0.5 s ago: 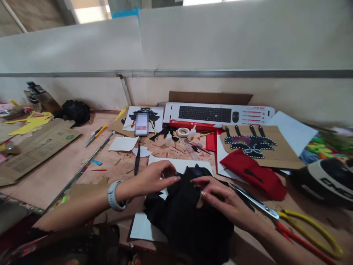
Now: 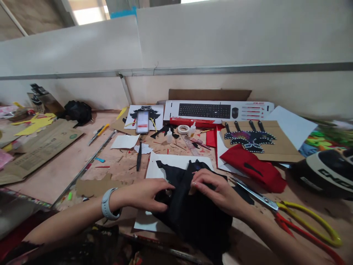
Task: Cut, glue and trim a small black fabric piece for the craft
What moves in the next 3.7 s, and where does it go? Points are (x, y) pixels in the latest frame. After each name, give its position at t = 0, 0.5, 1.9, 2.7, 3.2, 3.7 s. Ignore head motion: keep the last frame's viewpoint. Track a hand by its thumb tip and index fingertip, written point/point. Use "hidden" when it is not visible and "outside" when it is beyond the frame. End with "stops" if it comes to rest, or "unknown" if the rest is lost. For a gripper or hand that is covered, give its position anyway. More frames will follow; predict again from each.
black floral-print fabric: (196, 210) (194, 209) (192, 184) (188, 182) (205, 181) (212, 172)
small brown cardboard piece: (192, 191) (193, 192) (250, 157) (270, 178) (290, 198) (217, 172)
left hand: (165, 208)/(177, 193) (172, 228)/(185, 201) (180, 183)/(180, 186) (155, 158)/(152, 162) (153, 153)/(150, 157) (157, 155)/(156, 158)
right hand: (194, 184)/(193, 192) (196, 185)/(194, 193) (256, 154)/(254, 157) (206, 230)/(204, 234) (301, 195)/(288, 194) (222, 168)/(219, 173)

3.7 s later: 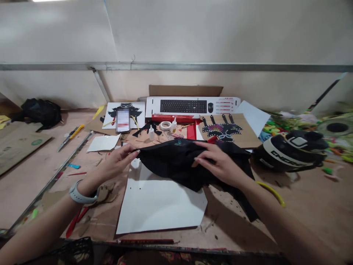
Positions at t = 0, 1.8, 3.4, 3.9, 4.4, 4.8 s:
black floral-print fabric: (193, 163) (213, 167) (192, 186) (192, 187) (189, 189) (190, 192)
small brown cardboard piece: (195, 163) hidden hidden hidden (187, 206) hidden
left hand: (137, 153)/(137, 156) (134, 176)/(136, 179) (123, 169)/(119, 166) (145, 212)/(150, 215) (149, 190)/(154, 180) (131, 169)/(137, 164)

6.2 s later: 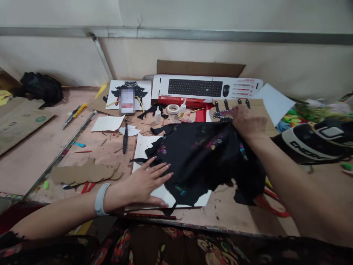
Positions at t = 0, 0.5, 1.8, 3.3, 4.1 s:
small brown cardboard piece: hidden hidden (167, 177) (156, 182) (153, 180)
left hand: (166, 207)/(173, 175) (156, 170)/(161, 172) (162, 184)/(166, 176) (155, 179)/(153, 182) (153, 178)/(153, 180)
right hand: (236, 110)/(240, 112) (229, 133)/(225, 134) (176, 179)/(169, 175) (170, 190)/(166, 186) (172, 183)/(168, 185)

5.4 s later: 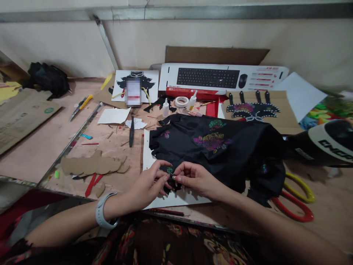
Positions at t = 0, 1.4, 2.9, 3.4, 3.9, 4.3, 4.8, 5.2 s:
left hand: (170, 176)/(171, 169) (170, 172)/(167, 167) (165, 187)/(170, 183) (165, 187)/(172, 179) (165, 187)/(172, 180) (164, 187)/(171, 180) (156, 175)/(164, 169) (163, 190)/(173, 179)
right hand: (174, 177)/(175, 176) (177, 175)/(177, 178) (175, 175)/(177, 177) (175, 175)/(176, 176) (187, 181)/(179, 176) (190, 184)/(177, 177) stops

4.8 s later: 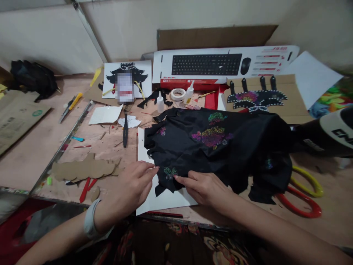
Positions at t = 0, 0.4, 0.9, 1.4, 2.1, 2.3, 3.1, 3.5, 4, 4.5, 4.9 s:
left hand: (151, 178)/(160, 170) (160, 193)/(171, 180) (158, 191)/(170, 180) (157, 190)/(170, 180) (158, 188)/(171, 179) stops
right hand: (189, 183)/(175, 178) (189, 182)/(175, 178) (190, 183)/(174, 178) (189, 184)/(174, 178) (189, 184)/(176, 176) (185, 181)/(177, 175) (184, 180)/(176, 178) (184, 180)/(175, 177) (181, 179)/(176, 174) stops

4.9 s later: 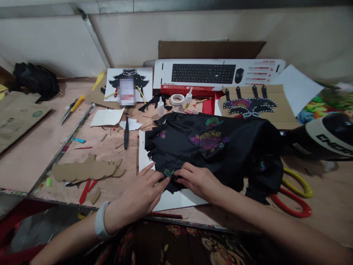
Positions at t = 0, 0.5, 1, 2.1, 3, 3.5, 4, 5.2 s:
left hand: (160, 189)/(171, 179) (156, 180)/(164, 173) (161, 187)/(169, 181) (155, 185)/(169, 181) (156, 182)/(165, 174) (157, 183)/(157, 182) (159, 180)/(166, 176) (161, 180)/(165, 180)

